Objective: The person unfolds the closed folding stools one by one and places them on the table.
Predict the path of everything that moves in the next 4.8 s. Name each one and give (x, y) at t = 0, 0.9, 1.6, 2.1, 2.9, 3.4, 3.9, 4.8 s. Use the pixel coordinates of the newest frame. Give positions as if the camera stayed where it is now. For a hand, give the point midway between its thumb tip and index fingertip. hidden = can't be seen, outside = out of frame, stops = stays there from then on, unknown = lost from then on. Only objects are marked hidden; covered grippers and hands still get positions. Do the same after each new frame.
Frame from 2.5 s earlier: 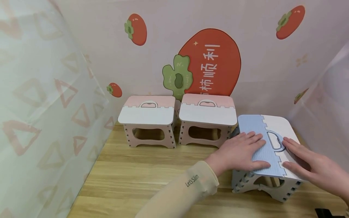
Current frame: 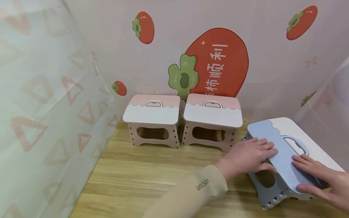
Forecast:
blue and white folding stool: (286, 160) (291, 160) (294, 156) (293, 150) (288, 142) (284, 138) (277, 131) (273, 128)
left hand: (276, 162) (273, 153) (271, 153) (273, 158) (273, 159) (272, 156) (267, 149) unknown
right hand: (290, 175) (293, 173) (301, 166) (311, 154) (312, 144) (306, 141) (297, 136) (292, 132)

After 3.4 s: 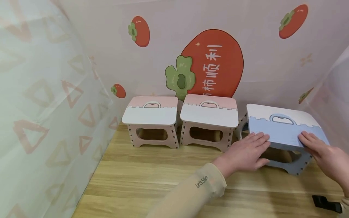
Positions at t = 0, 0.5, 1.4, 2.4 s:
blue and white folding stool: (280, 135) (273, 129) (269, 126) hidden
left hand: (269, 153) (263, 147) unknown
right hand: (302, 138) (293, 132) (288, 129) unknown

